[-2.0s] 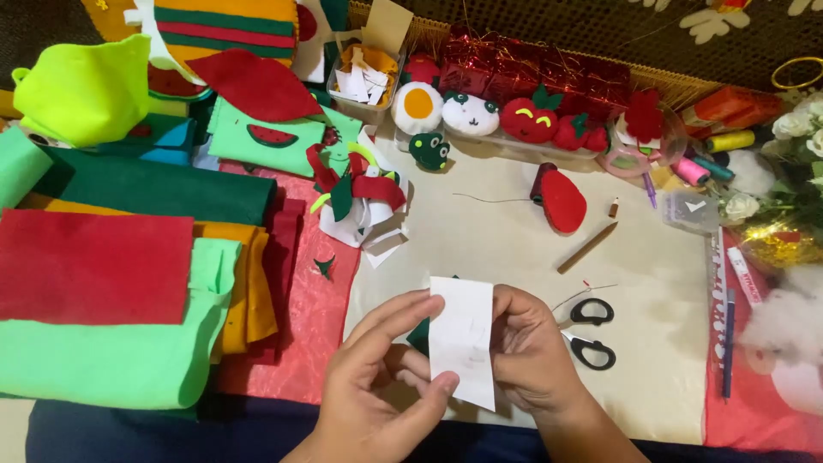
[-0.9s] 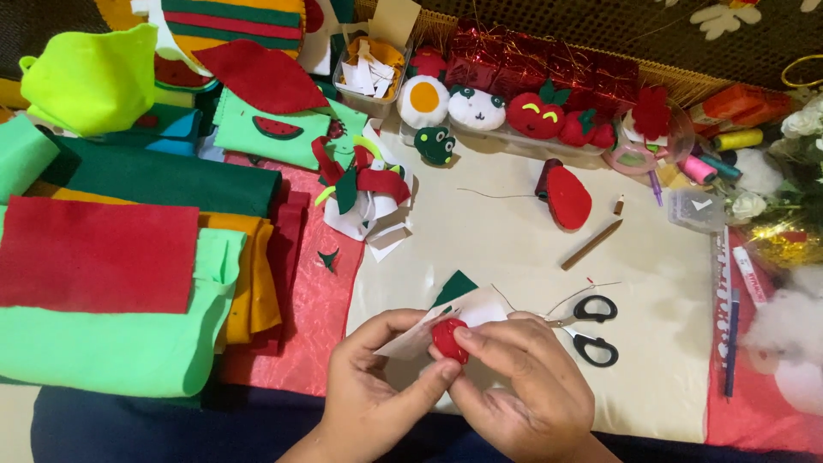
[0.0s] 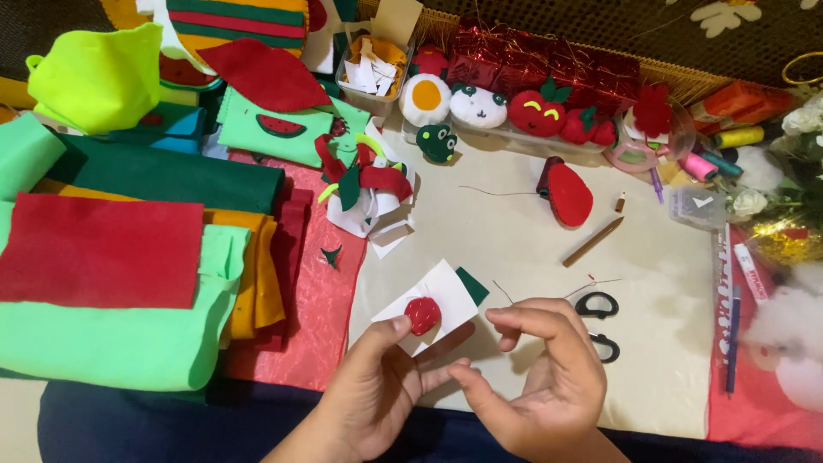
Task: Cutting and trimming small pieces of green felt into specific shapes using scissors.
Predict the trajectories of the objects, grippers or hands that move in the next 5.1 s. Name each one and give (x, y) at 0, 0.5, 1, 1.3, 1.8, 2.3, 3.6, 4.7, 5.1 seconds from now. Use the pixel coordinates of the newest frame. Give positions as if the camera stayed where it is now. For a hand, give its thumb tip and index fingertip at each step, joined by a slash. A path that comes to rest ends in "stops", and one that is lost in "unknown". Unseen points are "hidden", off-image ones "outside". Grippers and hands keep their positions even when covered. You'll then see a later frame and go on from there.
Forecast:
white paper card with pencil sketch: (428, 304) (450, 309) (471, 369) (493, 352) (465, 308) (475, 314) (505, 237) (509, 245) (509, 245)
small red felt ball: (422, 315) (438, 329) (489, 292) (519, 271) (567, 236) (569, 243) stops
left hand: (412, 319)/(439, 301) (428, 333)/(458, 309) (471, 375)/(471, 376) (470, 433)/(480, 354) (449, 343)/(439, 296) (451, 343)/(460, 311) (430, 311)/(431, 290) (485, 374)/(440, 282) (447, 313)/(438, 305)
right hand: (451, 362)/(492, 312) (484, 319)/(513, 299) (465, 395)/(467, 345) (480, 373)/(491, 323) (550, 281)/(554, 265) (497, 325)/(484, 327) (535, 265)/(508, 247) (436, 155)/(430, 107) (362, 23)/outside

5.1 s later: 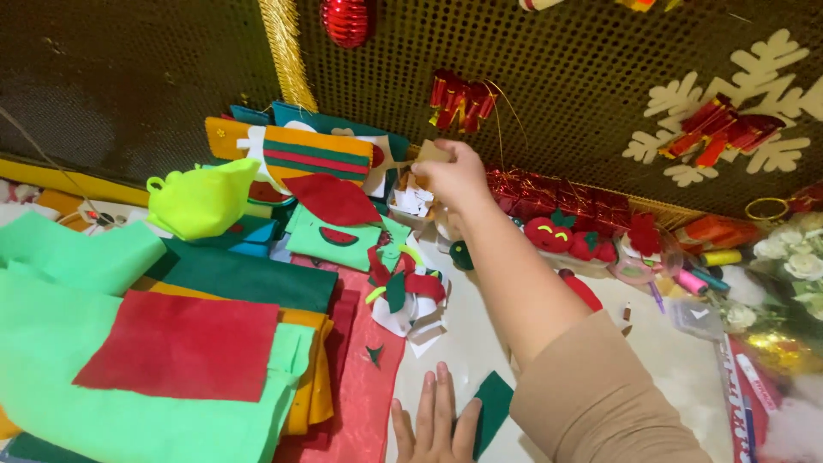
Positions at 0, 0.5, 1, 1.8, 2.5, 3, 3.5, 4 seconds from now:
long white paper strip: (431, 157) (426, 189) (526, 457) outside outside outside outside outside
black-handled scissors: (632, 435) (632, 435) (632, 435) (626, 444) outside outside outside outside
left hand: (482, 415)/(474, 406) (522, 451)/(495, 406) outside/(536, 437) outside outside outside outside outside
right hand: (416, 169)/(437, 144) (434, 214)/(453, 194) outside outside/(623, 427) outside outside outside outside

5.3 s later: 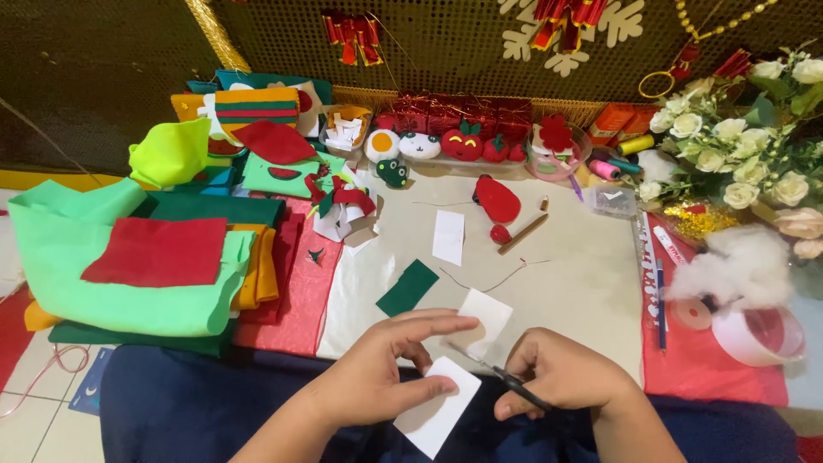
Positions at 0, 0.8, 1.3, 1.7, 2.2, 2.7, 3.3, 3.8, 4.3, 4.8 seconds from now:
long white paper strip: (437, 406) (458, 309) (436, 306) (445, 313) (450, 323) (450, 328) (450, 325) (449, 324) (457, 346) (465, 335)
white paper offcut: (484, 322) (380, 242) stops
black-handled scissors: (502, 376) (510, 304) (504, 305) (508, 313) (514, 317) (513, 319) (521, 312) (514, 309) (490, 313) (506, 306)
left hand: (456, 385)/(476, 326) (421, 288)/(389, 255) (445, 318)/(441, 314) (436, 310)/(438, 305) (437, 315)/(440, 323) (438, 321)/(435, 321) (439, 321)/(436, 322) (437, 323)/(434, 323) (453, 341)/(448, 344) (448, 324)/(449, 319)
right hand: (495, 417)/(529, 414) (470, 314)/(499, 293) (451, 319)/(482, 289) (455, 324)/(491, 299) (465, 324)/(498, 304) (465, 327)/(497, 301) (472, 320)/(494, 299) (464, 322)/(499, 298) (448, 326)/(482, 308) (462, 317)/(492, 299)

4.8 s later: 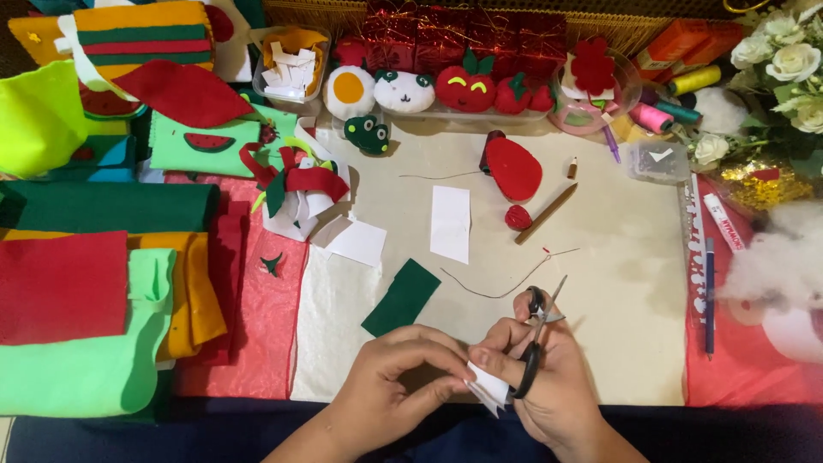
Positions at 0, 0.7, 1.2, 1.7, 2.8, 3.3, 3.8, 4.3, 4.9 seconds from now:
long white paper strip: (487, 387) (463, 344) (464, 353) (469, 356) (469, 352) (464, 342) stops
black-handled scissors: (538, 334) (545, 368) (538, 380) (550, 381) (534, 340) (530, 340) (538, 326) (530, 333) (533, 341)
left hand: (467, 382)/(468, 375) (445, 356)/(439, 353) (447, 363)/(426, 375) (452, 359)/(438, 347) (455, 358)/(453, 358) (450, 353)/(443, 354) (453, 357)/(447, 371) (446, 355)/(433, 377) (453, 357)/(443, 383)
right hand: (479, 353)/(515, 319) (473, 367)/(525, 341) (477, 364)/(520, 355) (476, 359)/(542, 347) (474, 358)/(514, 324) (474, 350)/(514, 325) (480, 347)/(515, 321) (475, 351)/(504, 324) (479, 352)/(516, 325)

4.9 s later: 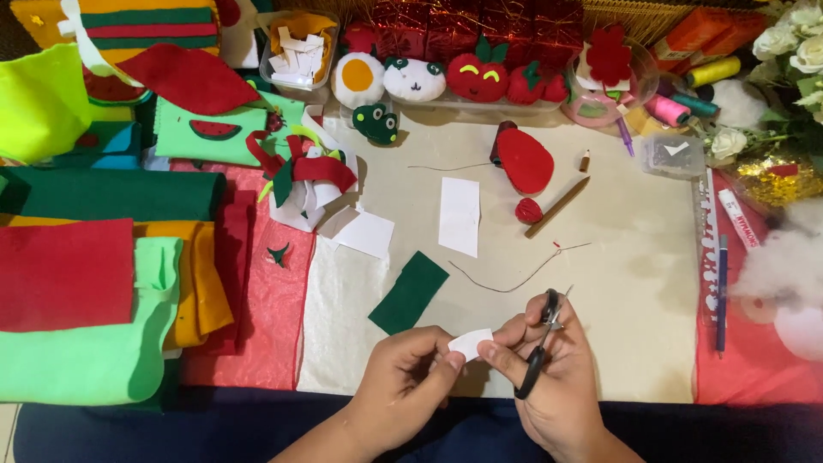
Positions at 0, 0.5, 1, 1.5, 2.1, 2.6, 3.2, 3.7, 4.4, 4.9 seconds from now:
long white paper strip: (471, 343) (461, 326) (461, 325) (463, 325) (464, 326) (442, 325) (475, 351) (477, 344) (470, 341) (441, 324)
black-handled scissors: (543, 338) (570, 315) (556, 316) (553, 313) (551, 314) (496, 369) (536, 341) (529, 337) (533, 341) (471, 378)
left hand: (461, 354)/(451, 379) (448, 332)/(446, 358) (450, 333)/(447, 358) (449, 332)/(447, 358) (451, 334)/(449, 358) (427, 340)/(432, 360) (463, 365)/(459, 385) (465, 361)/(459, 363) (458, 358)/(455, 363) (438, 344)/(433, 349)
right hand: (487, 348)/(525, 322) (544, 323)/(522, 300) (527, 326)/(507, 310) (523, 321)/(505, 310) (520, 322)/(504, 313) (451, 379)/(467, 371) (490, 356)/(494, 350) (485, 353)/(487, 341) (481, 357)/(492, 356) (438, 416)/(452, 407)

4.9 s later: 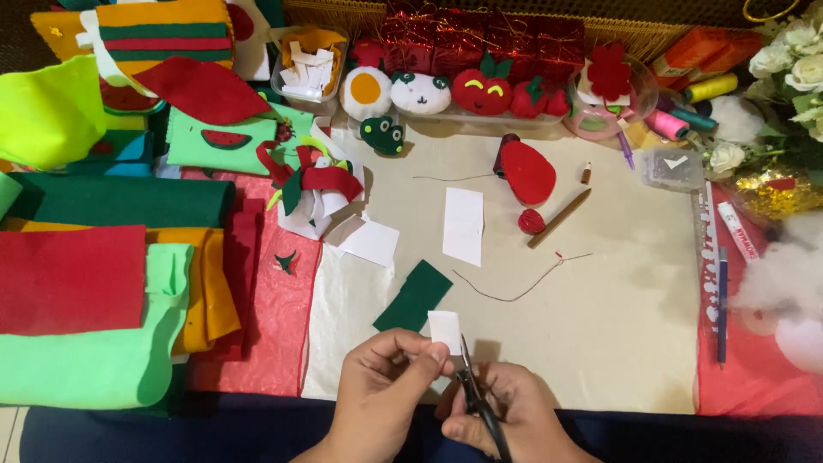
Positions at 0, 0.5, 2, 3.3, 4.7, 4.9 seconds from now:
long white paper strip: (445, 332) (442, 333) (480, 373) (478, 385) (526, 276) (526, 276)
black-handled scissors: (473, 386) (472, 386) (563, 358) (544, 355) (569, 279) (568, 280)
left hand: (441, 351)/(436, 357) (441, 352)/(434, 360) (474, 375)/(473, 369) (472, 385)/(458, 378) (409, 331)/(398, 276) (408, 329)/(399, 279)
right hand: (441, 423)/(454, 415) (439, 423)/(455, 418) (490, 368)/(534, 342) (482, 387)/(512, 338) (545, 298)/(589, 272) (545, 296)/(585, 271)

